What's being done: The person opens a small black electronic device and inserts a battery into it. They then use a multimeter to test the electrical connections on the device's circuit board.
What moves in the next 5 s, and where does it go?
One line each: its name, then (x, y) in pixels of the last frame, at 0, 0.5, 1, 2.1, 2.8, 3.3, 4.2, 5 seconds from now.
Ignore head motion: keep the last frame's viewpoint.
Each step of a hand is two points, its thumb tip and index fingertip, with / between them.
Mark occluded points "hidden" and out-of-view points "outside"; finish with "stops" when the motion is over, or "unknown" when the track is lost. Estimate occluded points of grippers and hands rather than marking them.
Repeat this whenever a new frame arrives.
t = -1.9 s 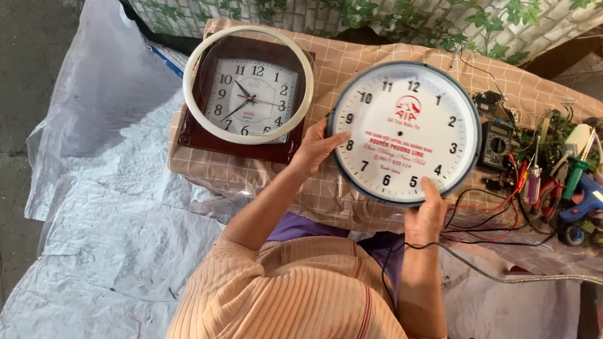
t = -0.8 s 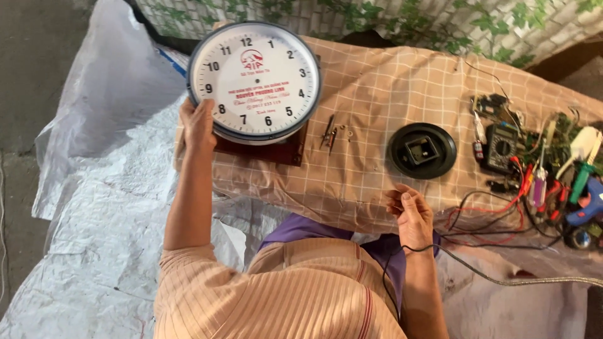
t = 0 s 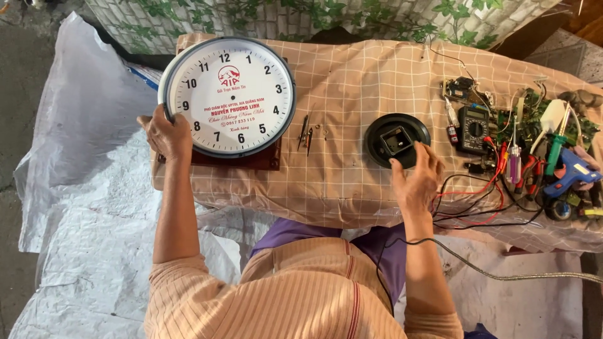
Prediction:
round black plastic cover with square opening: (398, 140) (398, 140) (398, 140) (370, 107) (368, 102) stops
left hand: (174, 116)/(167, 108) (173, 116)/(153, 105) (263, 131)/(247, 114) (356, 119)/(344, 114) (380, 125)/(373, 102) (406, 162)/(402, 135) (406, 145)/(405, 138) (395, 142)/(398, 144)
right hand: (391, 159)/(415, 144) (386, 155)/(413, 128) (387, 156)/(417, 133) (398, 166)/(415, 151) (396, 186)/(407, 172) (408, 196)/(415, 187) (403, 194)/(408, 187) (404, 190)/(407, 183)

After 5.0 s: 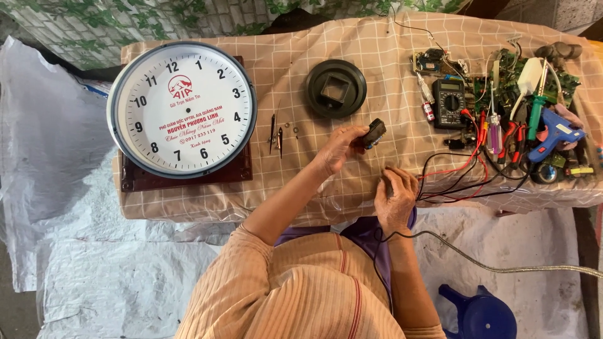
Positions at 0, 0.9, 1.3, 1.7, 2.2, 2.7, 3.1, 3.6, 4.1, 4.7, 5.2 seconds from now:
small black clock movement: (371, 134) (373, 143) (372, 146) (372, 145) (381, 140) (369, 142) (368, 143) (367, 141) (365, 142) (362, 143) (357, 145)
left hand: (366, 130)/(370, 131) (374, 160)/(368, 129) (373, 160)/(369, 131) (369, 152)/(369, 133) (357, 138)/(357, 128) (362, 130)/(368, 129) (362, 135)/(363, 129) (357, 137)/(360, 130) (356, 137)/(358, 130) (353, 138)/(359, 128) (346, 135)/(358, 126)
right hand: (382, 178)/(384, 172) (381, 153)/(382, 145) (375, 152)/(378, 146) (379, 152)/(377, 148) (385, 148)/(389, 141) (372, 152)/(376, 139) (370, 154)/(372, 141) (373, 150)/(376, 138) (368, 152)/(374, 139) (363, 154)/(365, 141) (363, 155)/(373, 142)

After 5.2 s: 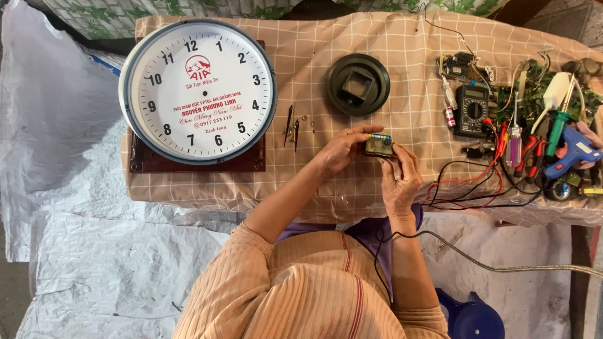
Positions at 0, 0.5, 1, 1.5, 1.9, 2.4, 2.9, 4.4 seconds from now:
left hand: (367, 135)/(380, 127) (377, 132)/(391, 129) (377, 138)/(393, 146) (381, 142)/(390, 149) (383, 144)/(390, 152) (382, 137)/(389, 150) (378, 137)/(383, 129) (383, 135)/(389, 124)
right hand: (385, 158)/(396, 145) (384, 160)/(392, 150) (397, 165)/(399, 156) (386, 166)/(390, 155) (380, 165)/(382, 158) (377, 165)/(382, 156) (388, 163)/(397, 158) (398, 148)/(398, 141)

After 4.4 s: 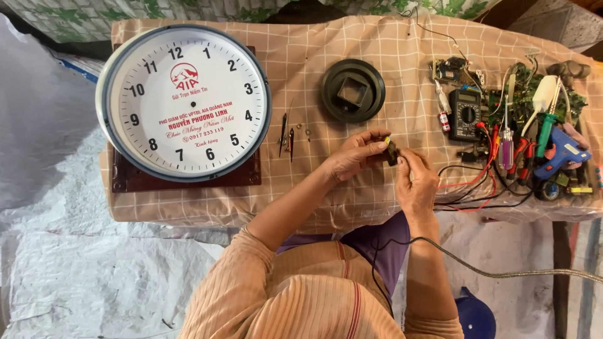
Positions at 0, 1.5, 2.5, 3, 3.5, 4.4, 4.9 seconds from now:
small black clock movement: (389, 151) (389, 150) (385, 146) (383, 144) (390, 132) stops
left hand: (386, 144)/(390, 133) (396, 156)/(392, 132) (397, 154)/(390, 132) (397, 154)/(386, 131) (404, 139)/(395, 117) (401, 140)/(395, 114) (399, 142)/(396, 117)
right hand: (401, 158)/(401, 150) (399, 160)/(396, 157) (394, 164)/(397, 162) (394, 162)/(397, 154) (402, 152)/(407, 133) (404, 150)/(404, 133) (396, 145)/(401, 132)

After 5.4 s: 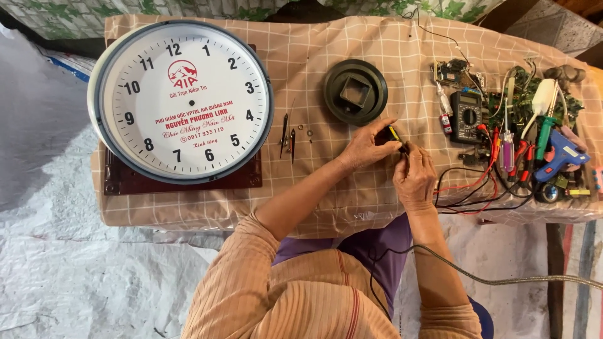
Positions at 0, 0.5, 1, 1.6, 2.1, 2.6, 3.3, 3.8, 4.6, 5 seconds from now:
left hand: (400, 143)/(396, 117) (400, 146)/(398, 119) (402, 147)/(399, 119) (402, 146)/(399, 120) (399, 142)/(397, 119) (394, 128)/(405, 127) (391, 123)/(402, 126) (387, 121)/(404, 130) (385, 123)/(401, 135) (386, 125)/(400, 138)
right hand: (406, 156)/(408, 141) (407, 156)/(407, 143) (406, 155)/(406, 143) (403, 156)/(409, 143) (403, 154)/(406, 143) (397, 151)/(405, 137) (409, 152)/(415, 138) (399, 147)/(403, 142) stops

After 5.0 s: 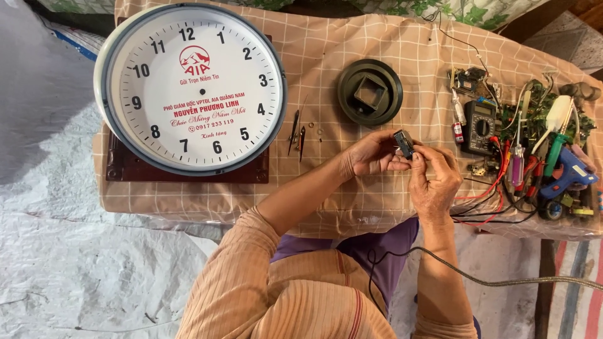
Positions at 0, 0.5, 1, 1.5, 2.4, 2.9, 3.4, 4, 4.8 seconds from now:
left hand: (400, 129)/(414, 144) (401, 130)/(414, 143) (407, 128)/(415, 136) (411, 133)/(415, 135) (414, 144)/(417, 130) (412, 145)/(416, 133) (413, 142)/(415, 134) stops

